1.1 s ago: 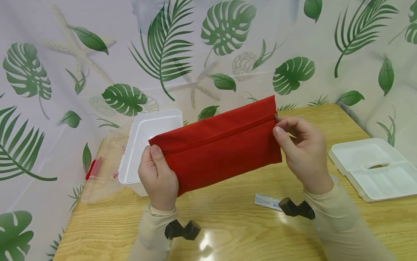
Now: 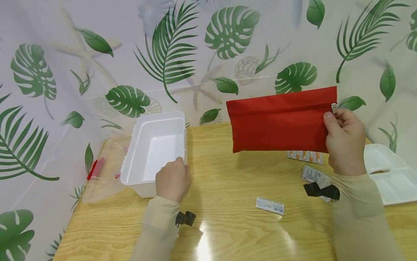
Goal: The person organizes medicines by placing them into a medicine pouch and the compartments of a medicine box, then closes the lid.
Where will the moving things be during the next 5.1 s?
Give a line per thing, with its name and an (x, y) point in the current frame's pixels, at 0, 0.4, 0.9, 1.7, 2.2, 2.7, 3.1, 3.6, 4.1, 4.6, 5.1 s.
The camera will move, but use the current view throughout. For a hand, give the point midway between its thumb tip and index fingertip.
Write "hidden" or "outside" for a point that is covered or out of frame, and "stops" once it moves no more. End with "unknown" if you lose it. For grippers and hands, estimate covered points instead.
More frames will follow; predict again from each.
red zippered medicine pouch: (282, 122) (295, 117) (310, 108) (313, 118) (307, 117) (286, 121) (243, 140) (239, 164) (242, 170) (234, 175) (228, 177)
white medicine box with clear lid: (155, 154) (175, 160) (207, 164) (230, 179) (247, 184) (237, 182) (229, 181) stops
left hand: (194, 167) (208, 181) (234, 197) (221, 214) (214, 209) (213, 202) (203, 157) (201, 174) (191, 168) stops
right hand: (321, 114) (336, 110) (354, 109) (359, 121) (353, 118) (332, 119) (290, 132) (276, 137) (273, 143) (257, 158) (248, 165)

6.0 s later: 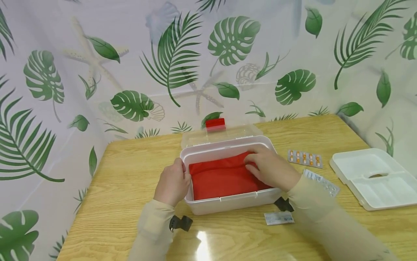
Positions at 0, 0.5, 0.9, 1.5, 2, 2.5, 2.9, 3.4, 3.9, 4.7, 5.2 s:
red zippered medicine pouch: (228, 177) (227, 188) stops
white compartment tray: (377, 177) (377, 177) (377, 177) (380, 188) (382, 183) (323, 139) (249, 143) (216, 152) (213, 149) (217, 160) (210, 165)
left hand: (194, 168) (191, 166) (191, 169) (199, 163) (205, 175) (204, 175) (203, 175) (202, 171) (195, 156) (195, 161) (188, 164)
right hand: (249, 162) (316, 144) (335, 171) (337, 175) (340, 168) (304, 149) (257, 160) (228, 175) (225, 179) (251, 156) (245, 162)

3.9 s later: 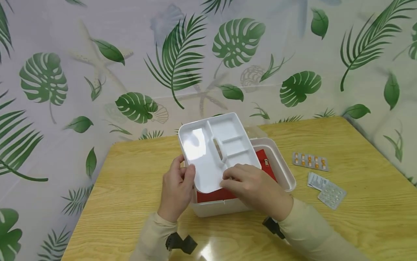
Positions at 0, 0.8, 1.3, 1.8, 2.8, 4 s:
white compartment tray: (218, 151) (222, 162) (215, 167) (217, 164) (215, 176) (212, 169)
left hand: (200, 158) (199, 163) (192, 166) (194, 165) (196, 168) (202, 170)
right hand: (230, 181) (256, 158) (249, 164) (251, 161) (248, 172) (296, 144)

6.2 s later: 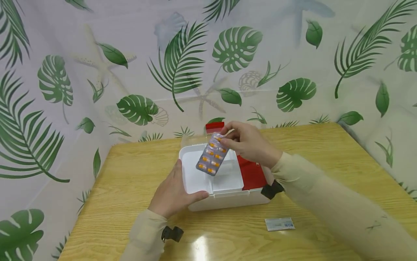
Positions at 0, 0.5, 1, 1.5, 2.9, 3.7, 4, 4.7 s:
blister pack of orange capsules: (213, 154) (198, 175) (196, 177) stops
small red and white sachet: hidden hidden hidden hidden (311, 184) (295, 176) (289, 158) (267, 155)
small red and white sachet: (307, 183) (307, 183) (307, 183) (307, 183) (307, 183) (293, 180) stops
right hand: (227, 139) (205, 158) (205, 162) (213, 160) (308, 179) (296, 172) (291, 155) (271, 147)

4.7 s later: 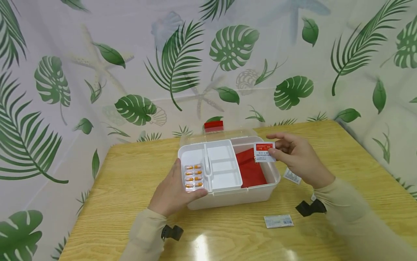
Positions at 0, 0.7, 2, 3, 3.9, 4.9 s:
small red and white sachet: (265, 152) (227, 177) stops
small red and white sachet: (293, 176) (293, 176) (293, 176) (292, 174) (290, 167) (290, 129)
right hand: (269, 145) (232, 170) (268, 144) (292, 171) (288, 160) (290, 129)

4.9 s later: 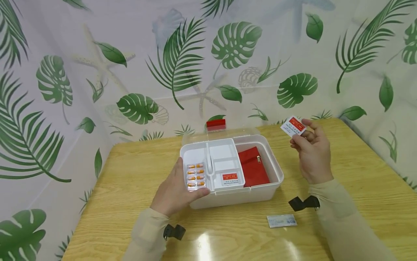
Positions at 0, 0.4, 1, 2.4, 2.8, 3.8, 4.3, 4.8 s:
small red and white sachet: (293, 128) (258, 144) (229, 176) (227, 179) stops
wrapped adhesive bandage strip: (281, 220) (281, 220) (281, 220) (281, 220) (281, 220) (281, 220) (282, 219) (281, 233)
right hand: (293, 128) (264, 141) (239, 167) (250, 165) (278, 193) (285, 211) (287, 211) (281, 213)

